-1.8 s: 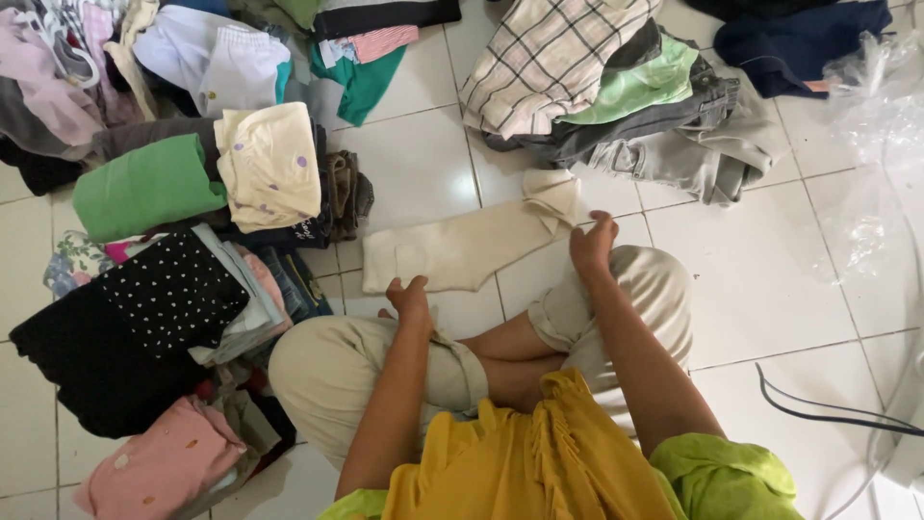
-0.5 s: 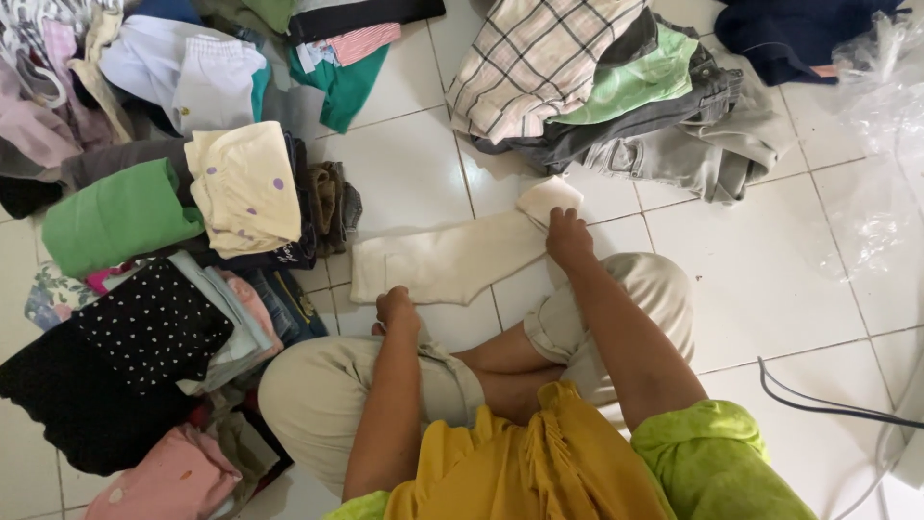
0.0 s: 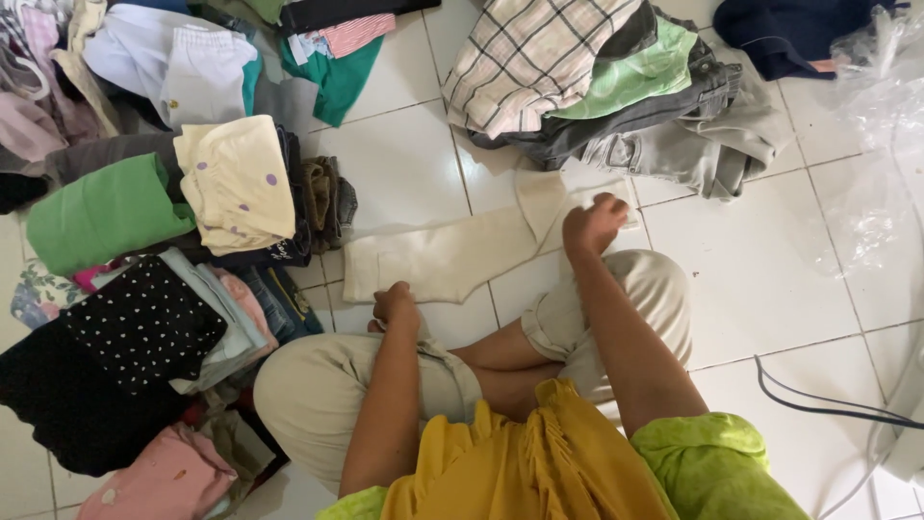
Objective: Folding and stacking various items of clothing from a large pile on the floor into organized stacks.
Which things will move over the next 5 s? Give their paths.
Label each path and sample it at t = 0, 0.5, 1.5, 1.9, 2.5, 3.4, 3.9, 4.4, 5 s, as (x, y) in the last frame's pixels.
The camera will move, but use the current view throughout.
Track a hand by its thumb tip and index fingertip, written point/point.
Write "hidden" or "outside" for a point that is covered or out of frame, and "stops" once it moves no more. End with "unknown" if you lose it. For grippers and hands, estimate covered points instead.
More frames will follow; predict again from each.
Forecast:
left hand: (405, 286)/(390, 292) (406, 287)/(387, 293) (407, 290)/(379, 296) (408, 286)/(377, 292) (423, 265)/(426, 266) (412, 263)/(400, 252) (482, 291)/(487, 261) (487, 273)/(479, 252) (432, 260)/(427, 255)
right hand: (581, 215)/(594, 207) (557, 229)/(563, 220) (625, 216)/(628, 226) (601, 216)/(610, 225) (487, 232)/(493, 225) (525, 273)/(522, 253) (533, 254)/(530, 243) (517, 251)/(511, 236) (484, 278)/(473, 263)

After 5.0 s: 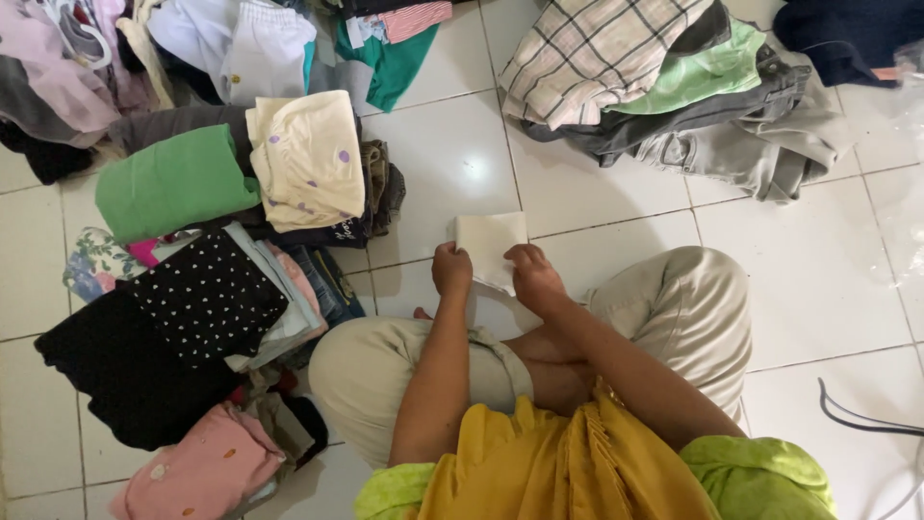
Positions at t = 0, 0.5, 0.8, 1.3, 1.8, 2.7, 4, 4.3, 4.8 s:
cream leggings: (491, 246) (490, 246) (492, 249) (521, 253) (530, 261) (525, 286) (395, 264) (403, 258) (392, 267)
left hand: (460, 250)/(454, 245) (456, 249)/(439, 247) (467, 250)/(450, 256) (524, 290)/(521, 270) (517, 279)/(495, 263) (508, 264)/(489, 265) (366, 262)/(367, 257) (372, 248)/(348, 238) (441, 254)/(424, 243)
right hand: (516, 269)/(506, 254) (513, 280)/(510, 251) (514, 279)/(510, 252) (559, 235)/(545, 245) (541, 273)/(544, 262) (544, 268)/(546, 244) (545, 280)/(539, 265) (535, 279)/(531, 267) (555, 219)/(550, 208)

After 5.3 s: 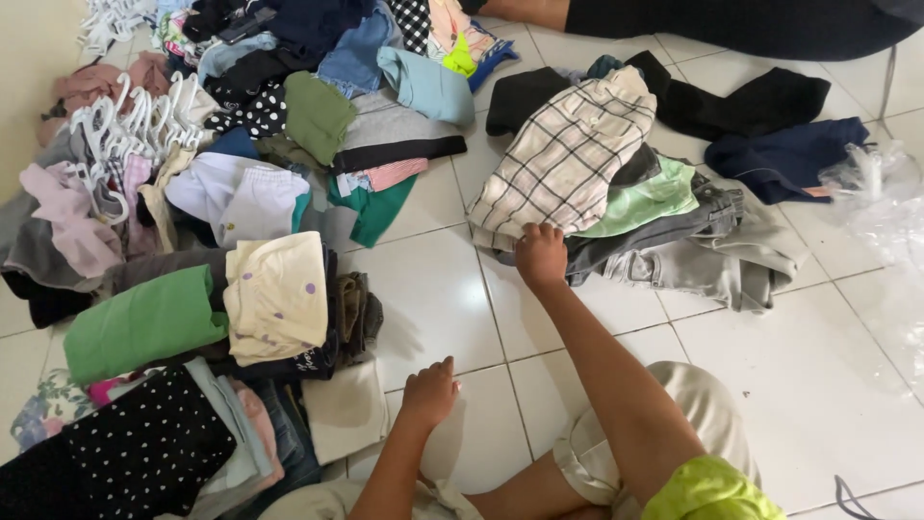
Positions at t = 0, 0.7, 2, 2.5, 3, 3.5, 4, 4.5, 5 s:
cream plaid shorts: (563, 156) (509, 372) (498, 502) (531, 424) (524, 348) (518, 350) (502, 352) (497, 345) (492, 348)
left hand: (454, 383)/(448, 363) (473, 386)/(468, 357) (474, 449)/(462, 433) (426, 292)/(406, 255) (385, 323)/(364, 305) (486, 432)/(485, 392) (465, 445)/(454, 391) (475, 451)/(477, 400) (479, 408)/(465, 380)
right hand: (523, 243)/(526, 235) (516, 389)/(514, 367) (528, 455)/(531, 406) (670, 299)/(706, 283) (497, 439)/(492, 433) (499, 458)/(503, 456) (564, 368)/(557, 351) (569, 369)/(568, 355) (544, 326)/(545, 315)

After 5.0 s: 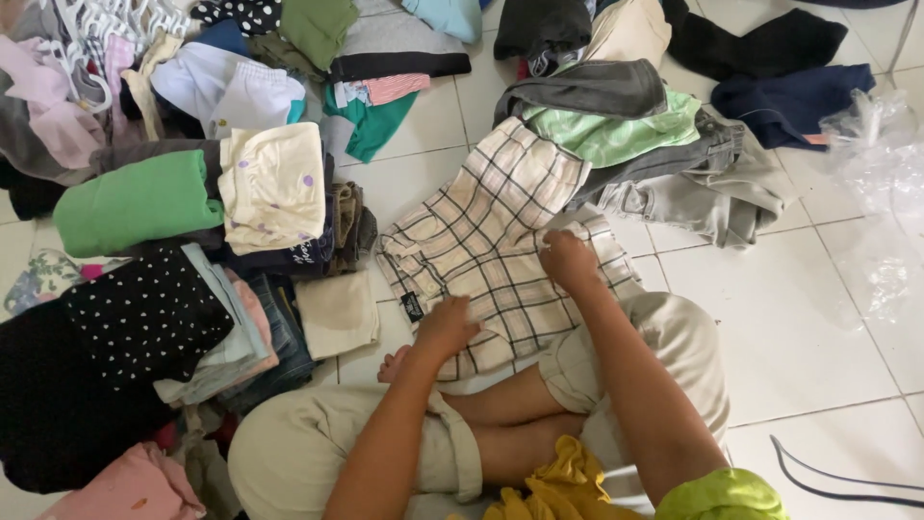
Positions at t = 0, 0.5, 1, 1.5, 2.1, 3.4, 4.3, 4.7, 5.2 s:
cream plaid shorts: (498, 253) (500, 263) (492, 272) (512, 295) (511, 289) (505, 238) (493, 268) stops
left hand: (477, 325)/(465, 301) (428, 278)/(389, 278) (419, 273)/(403, 269) (414, 336)/(424, 324) (478, 358)/(450, 310) (401, 263)/(406, 277) (504, 341)/(510, 301) (510, 351)/(515, 317) (507, 328)/(509, 315)
right hand: (545, 253)/(547, 243) (497, 159)/(482, 137) (534, 165)/(526, 166) (622, 290)/(616, 293) (582, 297)/(577, 290) (629, 233)/(625, 235) (594, 242)/(613, 240) (582, 241)/(587, 232) (586, 278)/(585, 252)

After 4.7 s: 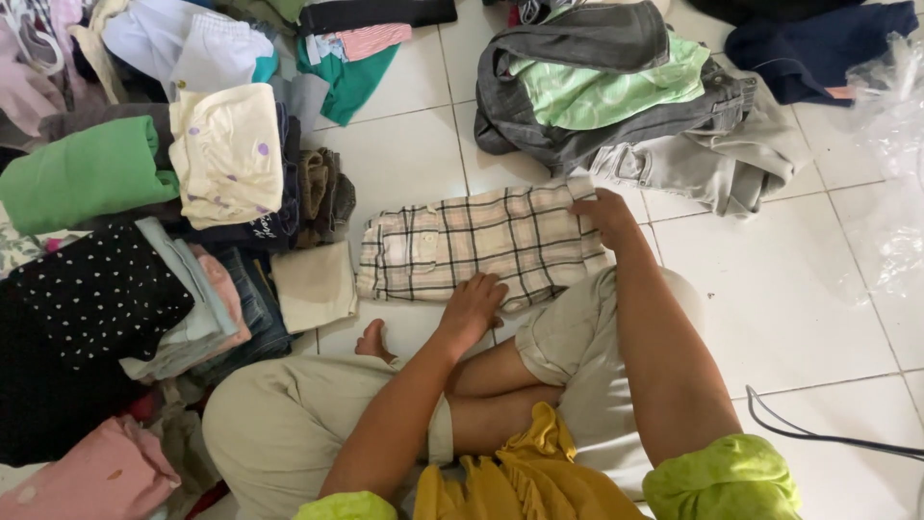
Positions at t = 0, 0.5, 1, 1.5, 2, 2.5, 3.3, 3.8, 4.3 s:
cream plaid shorts: (482, 243) (481, 246) (475, 240) (478, 244) (482, 248) (479, 246) (466, 242) (461, 246) (457, 243)
left hand: (500, 325)/(505, 290) (497, 301)/(500, 287) (480, 268)/(477, 277) (489, 274)/(476, 294) (521, 296)/(526, 279) (523, 297)/(525, 265) (530, 298)/(530, 290) (522, 308)/(532, 292) (509, 299)/(511, 308)
right hand: (577, 210)/(584, 200) (581, 249)/(581, 221) (563, 263)/(566, 257) (576, 261)/(575, 252) (580, 253)/(584, 248) (576, 259)/(610, 226) (499, 264)/(509, 219) (511, 247)/(517, 224) (490, 251)/(519, 224)

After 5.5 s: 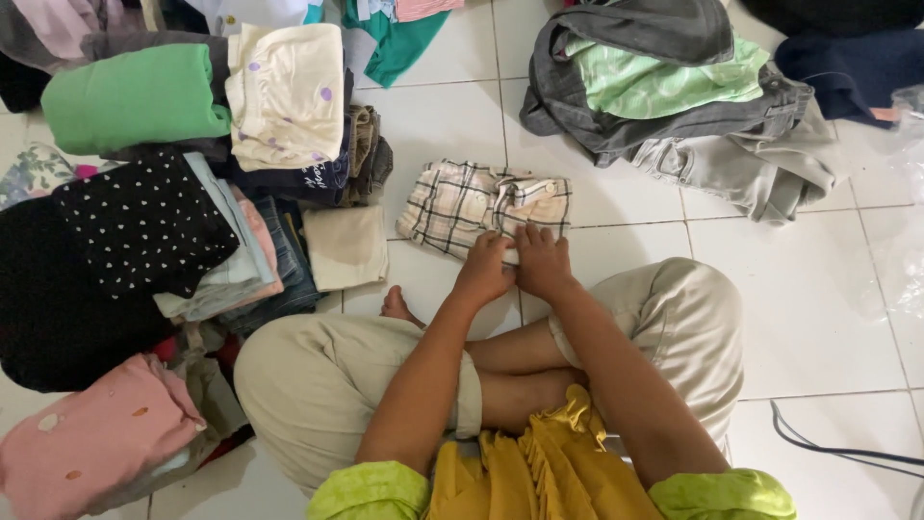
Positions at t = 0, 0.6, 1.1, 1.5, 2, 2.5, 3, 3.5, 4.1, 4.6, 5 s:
cream plaid shorts: (484, 209) (490, 213) (493, 197) (494, 200) (489, 225) (490, 237) (483, 241) (481, 240) (489, 244) (497, 246) (506, 263)
left hand: (508, 272)/(511, 246) (495, 263)/(504, 254) (528, 272)/(524, 238) (513, 289)/(517, 246) (493, 288)/(502, 265) (451, 215)/(435, 210) (437, 220)/(430, 230) (441, 216)/(433, 227) (463, 220)/(441, 234) (479, 244)/(444, 230) (529, 305)/(534, 290)
right hand: (516, 271)/(522, 230) (541, 199)/(553, 188) (547, 208)/(566, 203) (543, 232)/(541, 220) (550, 271)/(538, 256) (527, 206)/(532, 196) (508, 194)/(525, 196) (472, 225)/(478, 201) (484, 223)/(494, 199) (525, 242)/(539, 228) (529, 246)/(532, 247)

